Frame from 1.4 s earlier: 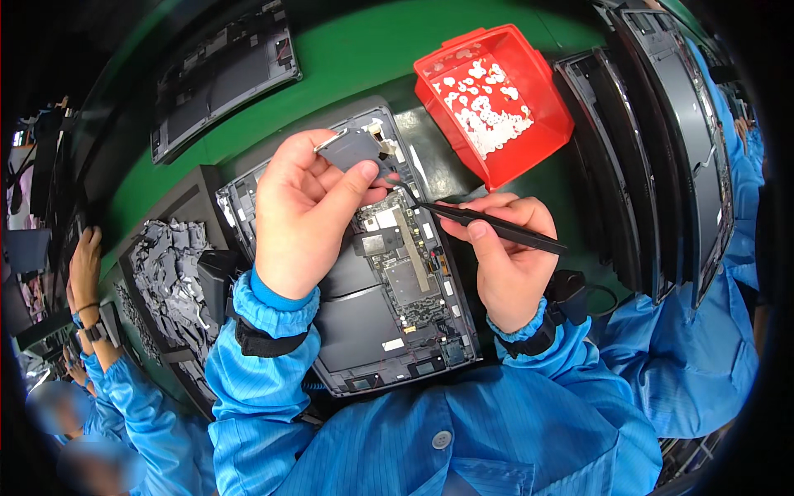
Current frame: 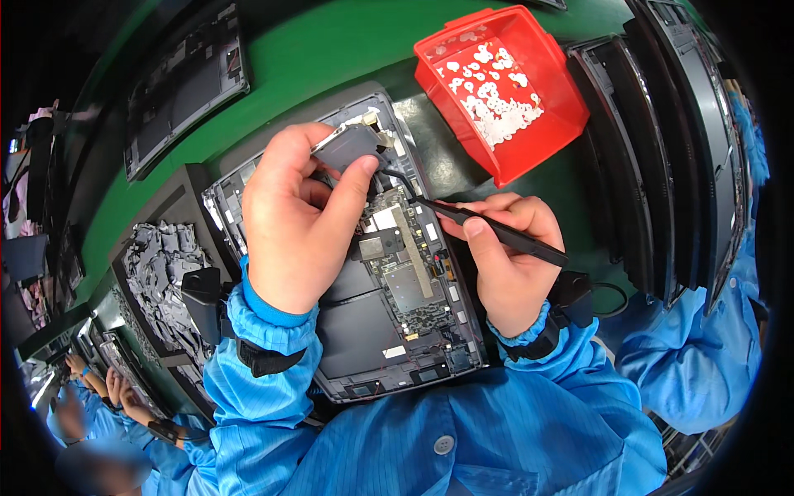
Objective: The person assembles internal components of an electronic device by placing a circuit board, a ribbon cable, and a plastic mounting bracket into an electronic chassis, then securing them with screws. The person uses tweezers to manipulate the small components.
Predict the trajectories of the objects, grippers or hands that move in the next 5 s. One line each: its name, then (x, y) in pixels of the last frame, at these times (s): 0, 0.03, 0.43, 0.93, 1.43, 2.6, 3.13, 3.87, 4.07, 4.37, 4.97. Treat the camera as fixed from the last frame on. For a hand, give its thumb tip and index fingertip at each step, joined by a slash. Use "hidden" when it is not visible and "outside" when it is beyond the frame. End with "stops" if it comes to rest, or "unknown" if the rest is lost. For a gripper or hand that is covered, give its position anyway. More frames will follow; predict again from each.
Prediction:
black tweezers: (496, 231) (495, 231) (496, 231) (482, 246) (470, 257) (563, 323) hidden hidden hidden hidden hidden
open device chassis with circuit board: (362, 263) (362, 263) (362, 263) (362, 263) (362, 263) (263, 297) (152, 48) outside outside (173, 52) (119, 144)
open device chassis with circuit board: (186, 89) (186, 89) (186, 89) (186, 89) (186, 89) (186, 89) (186, 89) (156, 125) (123, 143) (121, 244) (345, 262)
left hand: (368, 164)/(343, 137) (368, 164)/(342, 137) (367, 161)/(342, 137) (364, 162)/(337, 136) (386, 192)/(341, 124) (204, 266)/(196, 220) (163, 79)/(173, 69) (128, 159)/(130, 175) (107, 150)/(107, 158) (58, 192)/(79, 195) (294, 146)/(284, 132)
right hand: (463, 226)/(489, 225) (463, 225)/(490, 225) (464, 226)/(488, 226) (456, 234)/(481, 234) (441, 245)/(473, 251) (501, 309)/(524, 278) outside outside outside outside outside

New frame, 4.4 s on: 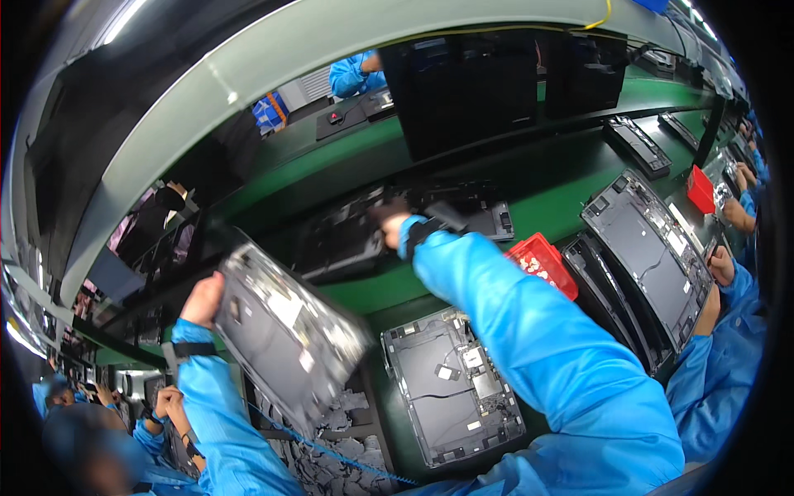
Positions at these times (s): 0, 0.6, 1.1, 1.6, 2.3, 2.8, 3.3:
black tweezers: hidden hidden hidden hidden (364, 208) (452, 309) (527, 395)
open device chassis with circuit board: (344, 236) (288, 275) stops
open device chassis with circuit board: (289, 335) (443, 378) (453, 387) (453, 387) (453, 387) (453, 387) hidden
open device chassis with circuit board: (466, 211) (466, 211) (458, 208) (473, 233) (276, 355) (466, 427) (466, 402)
left hand: (222, 272)/(234, 286) (417, 316)/(409, 308) (423, 329)/(413, 322) (401, 315)/(388, 307) (244, 306)/(242, 287) (364, 364)/(359, 348) (435, 410)/(436, 389)
right hand: (369, 202)/(378, 198) (461, 192)/(468, 177) (436, 177)/(449, 165) (427, 176)/(441, 157) (337, 232)/(342, 227) (494, 371)/(495, 349) (517, 401)/(517, 384)

